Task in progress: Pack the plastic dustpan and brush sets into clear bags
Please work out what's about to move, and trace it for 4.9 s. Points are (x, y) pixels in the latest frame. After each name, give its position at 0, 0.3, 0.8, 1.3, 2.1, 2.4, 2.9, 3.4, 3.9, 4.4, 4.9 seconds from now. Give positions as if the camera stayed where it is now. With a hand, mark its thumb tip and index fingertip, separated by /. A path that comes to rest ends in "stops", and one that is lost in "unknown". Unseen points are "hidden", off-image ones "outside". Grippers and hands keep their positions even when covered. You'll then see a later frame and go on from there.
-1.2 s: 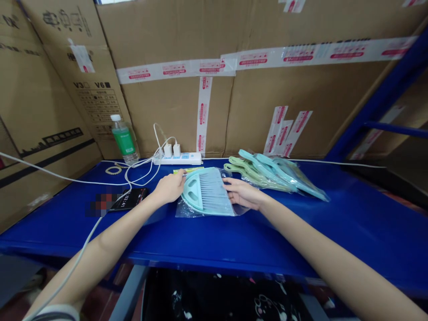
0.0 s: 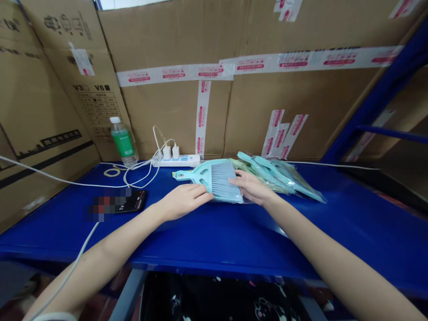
light blue hand brush: (215, 180) (217, 179) (230, 174) (231, 173) (217, 188) (215, 191) (215, 199) (218, 207) (222, 207) (212, 202) (210, 200)
light blue dustpan: (211, 173) (213, 173) (224, 179) (226, 179) (213, 195) (211, 198) (210, 206) (213, 213) (216, 214) (217, 189) (213, 181)
clear plastic bag: (214, 185) (207, 186) (196, 181) (184, 177) (132, 170) (126, 176) stops
left hand: (202, 197)/(209, 199) (194, 192)/(198, 198) (176, 187)/(186, 188) (172, 172)/(177, 178) (144, 180)/(139, 183) (167, 180)/(162, 177) (187, 197)/(188, 193) (191, 198)/(195, 192) (197, 205)/(196, 199) (194, 202)/(193, 196) (192, 196)/(191, 193)
right hand: (222, 181)/(224, 172) (225, 181)/(224, 169) (236, 175)/(234, 163) (239, 172)/(237, 162) (224, 188)/(220, 176) (226, 189)/(222, 183) (239, 173)/(232, 173) (242, 176)/(230, 162) (247, 173)/(236, 160) (203, 215)/(212, 217) (212, 208)/(219, 212)

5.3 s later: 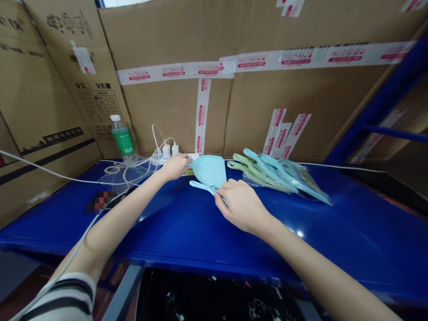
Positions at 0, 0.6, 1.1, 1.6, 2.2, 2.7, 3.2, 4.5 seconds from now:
light blue hand brush: (214, 191) (214, 191) (216, 191) (218, 192) (231, 203) (240, 208) (239, 199) (240, 207)
light blue hand brush: (299, 179) (299, 179) (299, 179) (299, 179) (299, 179) (299, 180) hidden (233, 193)
light blue dustpan: (299, 183) (299, 183) (299, 183) (299, 183) (299, 183) (299, 184) hidden (232, 195)
clear plastic bag: (304, 180) (304, 180) (304, 180) (304, 180) (304, 180) (304, 182) hidden (240, 195)
left hand: (189, 168)/(192, 164) (194, 159)/(198, 157) (196, 158)/(202, 157) (191, 163)/(200, 161) (200, 194)/(208, 192) (208, 196)/(217, 196) (204, 194)/(217, 191) (206, 179)/(211, 179)
right hand: (213, 194)/(218, 204) (211, 198)/(216, 204) (208, 203)/(216, 206) (208, 203)/(218, 206) (238, 173)/(238, 178) (276, 169)/(273, 165) unknown

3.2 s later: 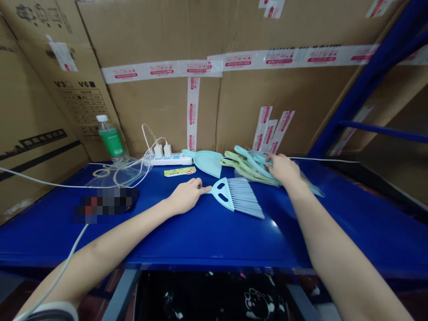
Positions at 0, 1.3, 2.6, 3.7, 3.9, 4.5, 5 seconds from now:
light blue hand brush: hidden (226, 189) (202, 200) (198, 200) stops
light blue dustpan: hidden (225, 192) (198, 209) (194, 208) stops
clear plastic bag: hidden (233, 192) (205, 208) stops
yellow paper label: hidden (230, 184) (212, 197) (207, 197) stops
left hand: (198, 192)/(210, 189) (199, 178)/(204, 178) (175, 192)/(191, 183) (171, 191)/(186, 183) stops

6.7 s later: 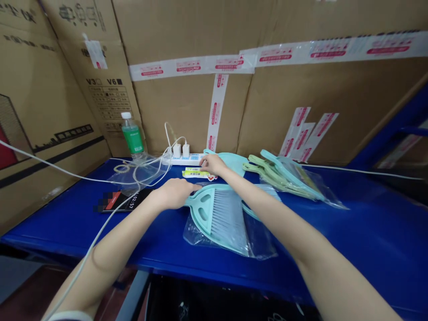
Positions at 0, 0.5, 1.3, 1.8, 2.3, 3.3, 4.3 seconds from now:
light blue hand brush: (217, 214) (222, 215) (214, 197) (223, 182) (226, 181) (234, 180) (224, 191)
light blue dustpan: (213, 224) (219, 227) (214, 188) (223, 174) (227, 173) (230, 189) (221, 201)
clear plastic bag: (229, 226) (232, 225) (230, 205) (230, 191) (226, 190) (200, 184) (146, 167)
left hand: (184, 194)/(201, 190) (216, 229)/(215, 214) (223, 235)/(226, 231) (219, 204)/(230, 205) (203, 198)/(215, 196) (184, 185)/(192, 183) (157, 178)/(150, 175)
right hand: (200, 171)/(199, 169) (227, 182)/(230, 185) (233, 190)/(227, 176) (235, 183)/(232, 169) (235, 185)/(231, 167) (251, 184)/(242, 161) (242, 194)/(232, 166)

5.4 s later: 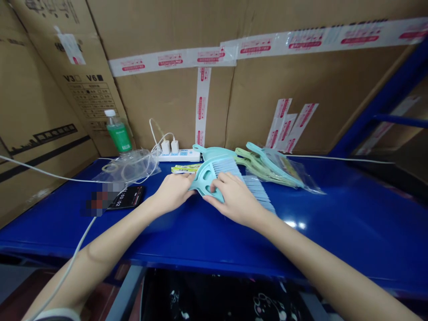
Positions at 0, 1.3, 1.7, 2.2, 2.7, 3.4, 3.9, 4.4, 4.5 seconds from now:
light blue hand brush: (254, 193) (254, 193) (254, 193) (254, 193) (261, 196) (284, 206) (277, 206) stops
light blue hand brush: (215, 177) (225, 189) (228, 190) (242, 196) (245, 199) (271, 207) (268, 212) stops
light blue dustpan: (209, 169) (218, 157) (221, 159) (226, 161) (220, 159) stops
bagged light blue dustpan and brush set: (281, 167) (281, 167) (281, 167) (286, 165) (284, 164) (277, 147) (236, 183) (222, 192) (221, 193)
yellow paper label: (288, 166) (288, 166) (288, 166) hidden hidden (291, 145) (249, 181) (231, 188) (228, 185)
left hand: (191, 189)/(194, 180) (197, 150)/(206, 147) (202, 151)/(212, 147) (221, 156)/(229, 156) (235, 200)/(236, 183) (255, 201)/(257, 189) (201, 199)/(207, 199) (192, 199)/(208, 189) (191, 197)/(206, 188)
right hand: (203, 197)/(211, 197) (220, 196)/(225, 195) (223, 200)/(228, 196) (264, 162)/(267, 156) (272, 158)/(267, 157) (254, 157)/(251, 161) (219, 193)/(213, 194) (199, 215)/(200, 211) (202, 208)/(206, 207)

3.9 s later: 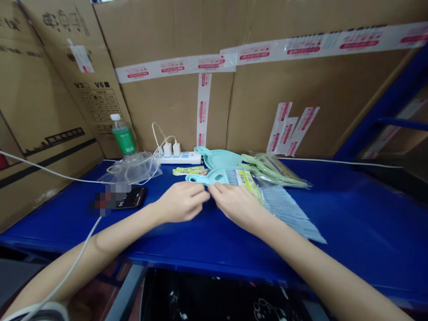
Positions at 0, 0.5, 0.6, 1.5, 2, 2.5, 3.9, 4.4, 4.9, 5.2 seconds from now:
light blue hand brush: (284, 207) (284, 207) (284, 207) (284, 207) (284, 207) (284, 207) (273, 220) (281, 221) (284, 213) (284, 213)
light blue hand brush: (276, 214) (276, 214) (276, 214) (276, 214) (276, 214) (276, 214) (265, 221) (274, 219) stops
bagged light blue dustpan and brush set: (235, 185) (221, 194) (219, 195) (214, 195) (214, 199) (211, 203) (197, 202) (197, 202) (204, 199) (209, 198)
yellow paper label: (247, 184) (230, 190) (227, 187) (224, 193) (238, 184) (197, 166) (189, 170) stops
left hand: (200, 201)/(206, 201) (191, 200)/(208, 191) (191, 199)/(206, 190) (187, 193)/(200, 186) (186, 195)/(200, 188) (181, 198)/(199, 192) (167, 193)/(187, 186) (175, 190)/(187, 182) (176, 192)/(192, 181) (175, 191)/(195, 180)
right hand: (218, 195)/(212, 197) (199, 217)/(200, 213) (201, 210)/(205, 209) (225, 188)/(223, 180) (241, 173)/(230, 172) (202, 157)/(192, 158) (241, 214)/(234, 200) (253, 204)/(249, 200) (225, 190)/(223, 188) (224, 189)/(226, 190)

